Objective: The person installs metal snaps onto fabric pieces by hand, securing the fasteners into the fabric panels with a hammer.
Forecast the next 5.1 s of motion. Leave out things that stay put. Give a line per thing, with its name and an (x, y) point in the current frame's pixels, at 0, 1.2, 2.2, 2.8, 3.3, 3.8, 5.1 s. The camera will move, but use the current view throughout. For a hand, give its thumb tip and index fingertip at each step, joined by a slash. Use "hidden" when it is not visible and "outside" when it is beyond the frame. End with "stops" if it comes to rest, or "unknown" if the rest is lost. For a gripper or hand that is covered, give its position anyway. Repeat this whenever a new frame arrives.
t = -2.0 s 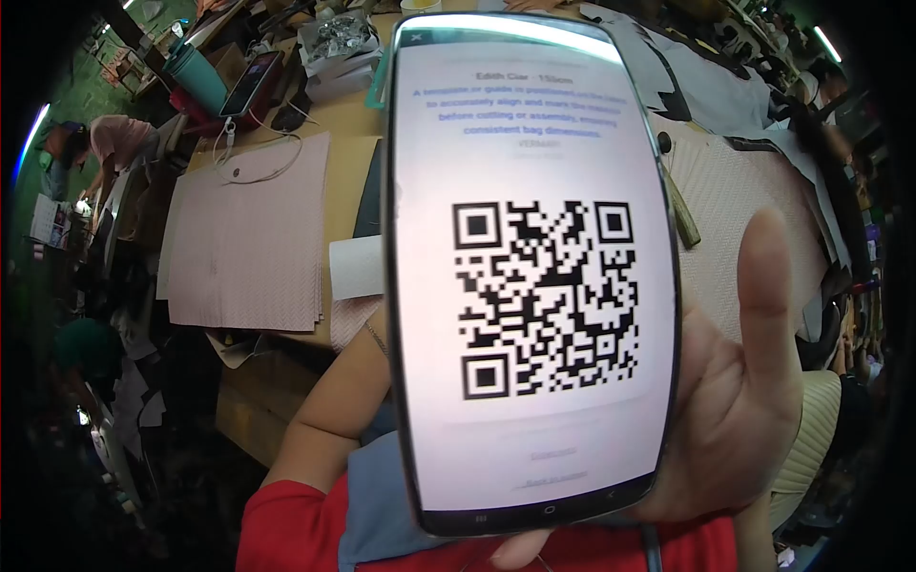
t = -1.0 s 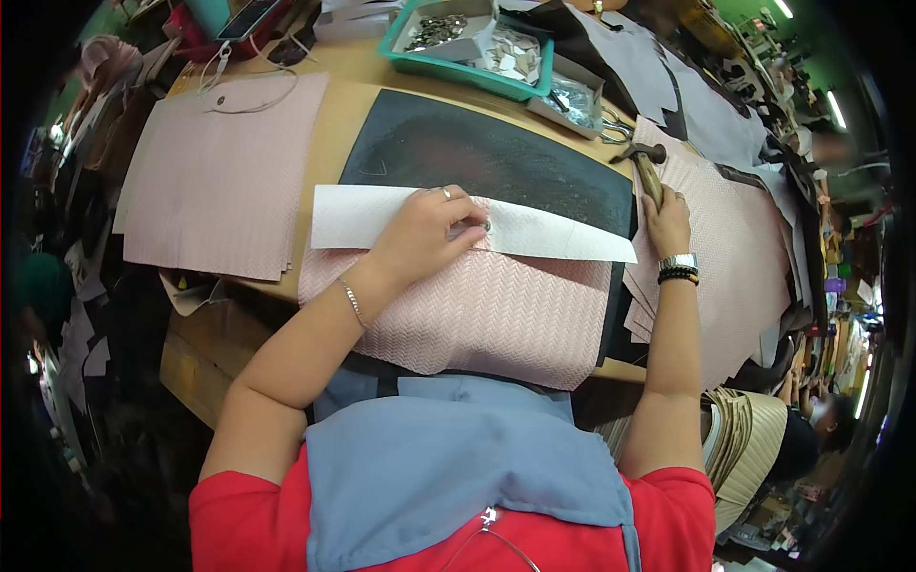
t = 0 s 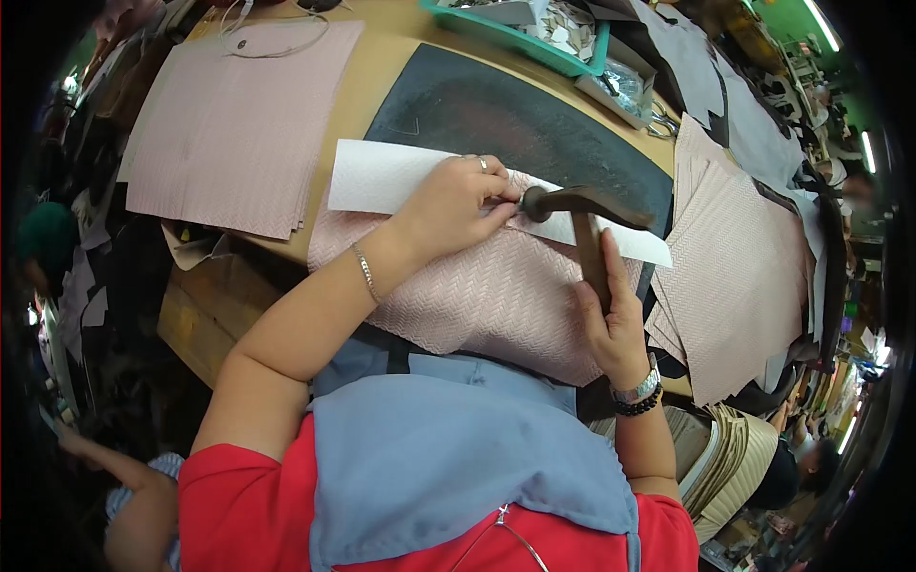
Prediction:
wooden-handled hammer: (588, 250) (600, 244) (692, 218) stops
pink woven fabric panel: (484, 279) (481, 285) (436, 262) (265, 142) (239, 124) (242, 115) (242, 115)
white charging cable: (275, 39) (275, 39) (275, 39) (275, 39) (275, 39) (263, 23) (291, 20)
left hand: (511, 211)/(516, 198) (517, 227)/(513, 115) (425, 139)/(434, 127) (247, 152)/(202, 120) (218, 81)/(202, 62) (261, 42)/(248, 31) (279, 5)/outside
right hand: (581, 290)/(605, 231) (592, 275)/(596, 217) (708, 231)/(717, 211) (576, 219)/(584, 194) stops

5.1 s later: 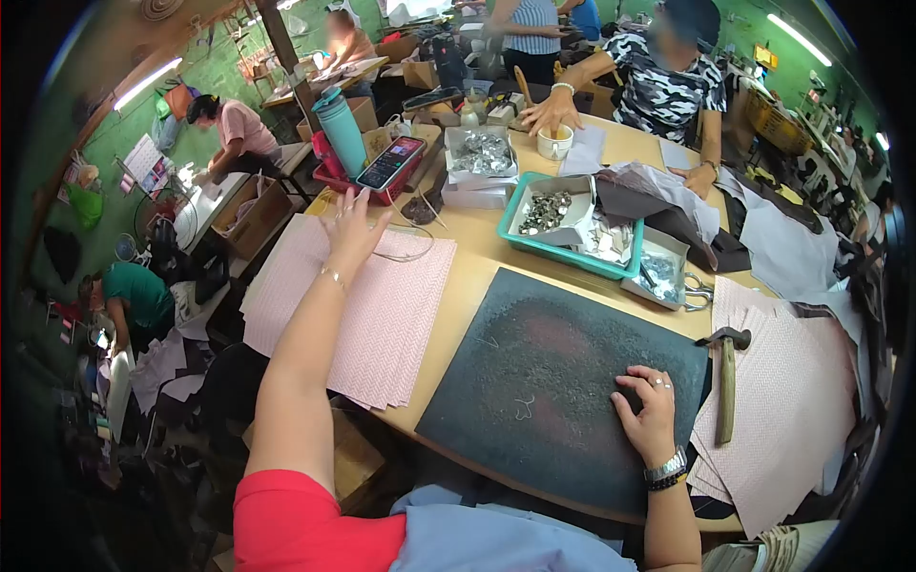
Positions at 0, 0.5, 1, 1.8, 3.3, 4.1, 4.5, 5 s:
wooden-handled hammer: (727, 379) (727, 379) (727, 379) (727, 379) (735, 376) (748, 345) (750, 353) (750, 353)
metal scissors: (694, 293) (694, 293) (694, 293) (694, 293) (694, 293) (694, 293) (693, 289) (724, 293)
left hand: (389, 217)/(364, 190) (418, 179)/(392, 159) (418, 188)/(390, 164) (388, 214)/(366, 188) (613, 436)/(631, 392) (615, 427)/(627, 388) (615, 429)/(628, 391) (613, 433)/(626, 397)
right hand: (617, 398)/(624, 383) (618, 396)/(625, 382) (619, 397)/(626, 384) (620, 396)/(624, 383) (725, 401)/(741, 390) (739, 362)/(751, 350) (685, 308)/(692, 288) (690, 320)/(691, 302)

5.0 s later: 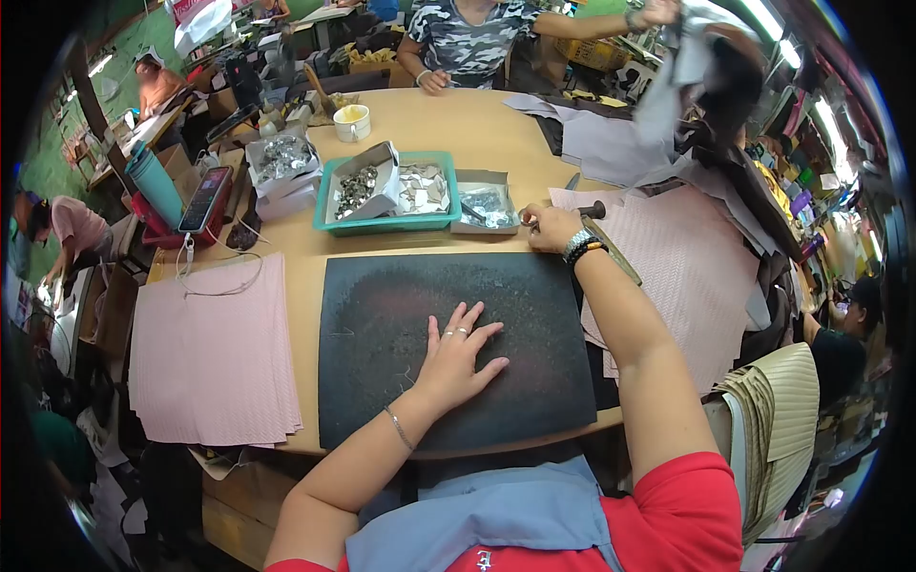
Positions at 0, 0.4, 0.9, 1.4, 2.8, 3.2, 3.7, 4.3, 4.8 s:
pink woven fabric panel: (684, 279) (684, 279) (684, 279) (684, 281) (466, 377) (448, 371) (436, 371) stops
metal scissors: (558, 200) (542, 203) (534, 223) stops
left hand: (503, 366)/(498, 328) (503, 366)/(498, 331) (504, 368)/(499, 333) (501, 367)/(497, 334) (366, 353)/(364, 331) (370, 356)/(363, 337) stops
right hand: (534, 237)/(529, 221) (534, 240)/(529, 233) (580, 243)/(584, 230) (609, 313)/(640, 272) (457, 225)/(454, 214) (371, 184)/(372, 174) (374, 197)/(371, 186) (414, 172)/(414, 169) (391, 176)/(397, 165)

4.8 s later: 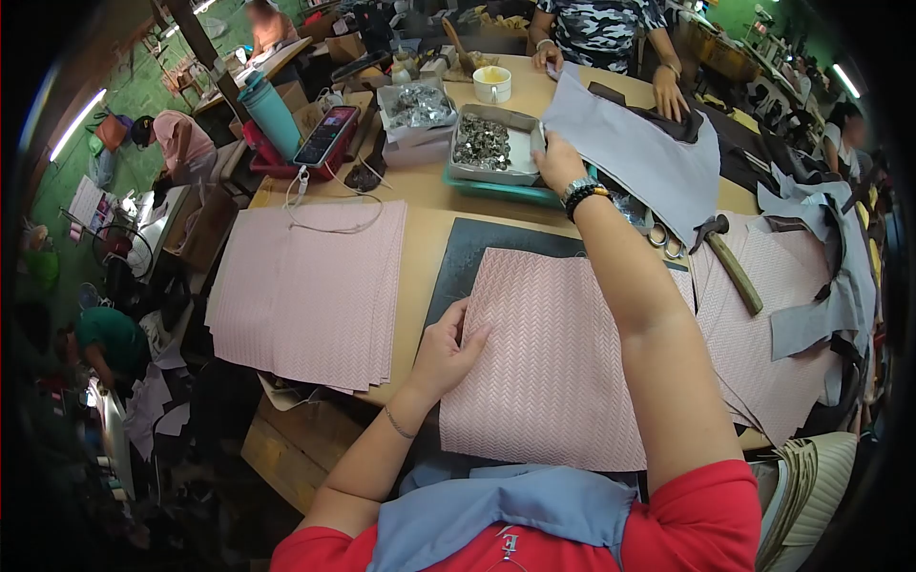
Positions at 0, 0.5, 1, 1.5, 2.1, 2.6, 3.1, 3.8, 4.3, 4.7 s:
pink woven fabric panel: (547, 357) (554, 356) (571, 356) (593, 364) (593, 356) (588, 357) (588, 357) (596, 363) (586, 397) (573, 397)
metal snap: hidden hidden (601, 208) (610, 275) (600, 280) (596, 280) (599, 277) hidden hidden hidden
left hand: (487, 329)/(481, 301) (487, 329)/(480, 301) (481, 316)/(469, 278) (586, 277)/(574, 260) (585, 271)/(585, 251) (584, 276)/(584, 251) (583, 275)/(583, 250) (591, 282)/(607, 267) (588, 364)/(595, 351) (595, 355)/(591, 350)
right hand: (533, 147)/(540, 137) (514, 164)/(516, 155) (589, 216)/(589, 196) (611, 284)/(611, 266) (603, 291)/(604, 281) (600, 292)/(601, 280) (602, 287)/(604, 280) (600, 285)/(607, 275) (602, 377)/(600, 361) (567, 176)/(565, 169)

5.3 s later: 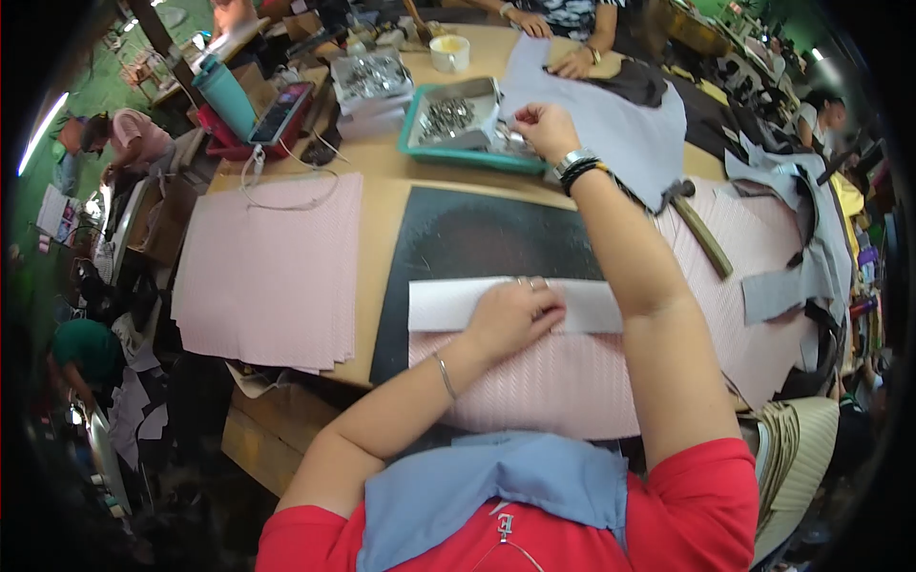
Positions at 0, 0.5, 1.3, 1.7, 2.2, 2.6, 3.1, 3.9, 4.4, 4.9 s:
pink woven fabric panel: (525, 360) (546, 359) stops
small white backing square: (512, 123) (560, 308) (559, 310) (560, 304) (559, 308) (558, 313) (564, 314) (563, 318) hidden hidden
small metal washer: hidden hidden hidden hidden hidden hidden hidden (603, 165) (558, 308) (558, 310)
left hand: (558, 316)/(554, 308) (551, 324)/(559, 281) (549, 308)/(552, 285) (551, 308)/(553, 285) (550, 312)/(553, 293) (550, 311)/(550, 287) (556, 317)/(557, 310) (560, 315)/(556, 311) (556, 321)/(556, 289) (555, 321)/(558, 301)
right hand: (512, 125)/(512, 119) (569, 310)/(570, 298) (567, 312)/(575, 303) (565, 314)/(566, 304) (567, 314)/(563, 306) (568, 308)/(574, 299) (578, 277)/(580, 269) (601, 168)/(601, 165) (569, 312)/(568, 300) (567, 323)/(574, 304)

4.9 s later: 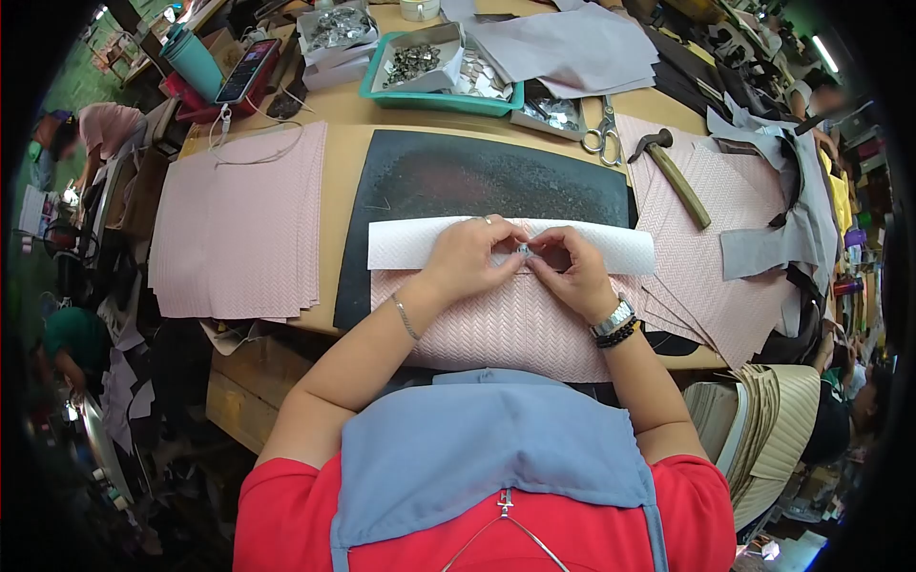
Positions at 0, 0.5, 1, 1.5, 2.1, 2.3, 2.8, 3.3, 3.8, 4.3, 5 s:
wooden-handled hammer: (674, 177) (670, 167) (685, 197) (580, 279) (581, 273) (573, 269) (576, 276) (712, 256) (691, 250) (690, 246) (691, 256)
pink woven fabric panel: (508, 300) (512, 298) (512, 297) (507, 299) (506, 301) (507, 300) (510, 301) (501, 260) (255, 230) (248, 228) (265, 225)
white charging cable: (258, 144) (258, 144) (258, 144) (258, 144) (258, 144) (258, 144) (258, 144) (258, 144) (258, 144) (258, 144) (234, 134)
metal snap: hidden hidden hidden hidden hidden hidden hidden (515, 185) (251, 142) (224, 160) hidden
left hand: (518, 260)/(522, 240) (522, 256)/(522, 249) (519, 255)/(519, 246) (515, 257)/(515, 248) (520, 269)/(520, 233) (524, 274)/(511, 192) (518, 279)/(514, 195) (391, 232)/(385, 223) (144, 202)/(134, 190) (222, 238)/(184, 231) (237, 138)/(196, 145)
right hand: (532, 263)/(539, 244) (663, 173)/(672, 161) (667, 229)/(671, 221) (587, 319)/(598, 269) (592, 317)/(590, 268) (593, 307)/(580, 261) (592, 322)/(591, 269) (703, 281)/(720, 255) (679, 267)/(689, 250) (681, 267)/(687, 255) (572, 281)/(579, 253)

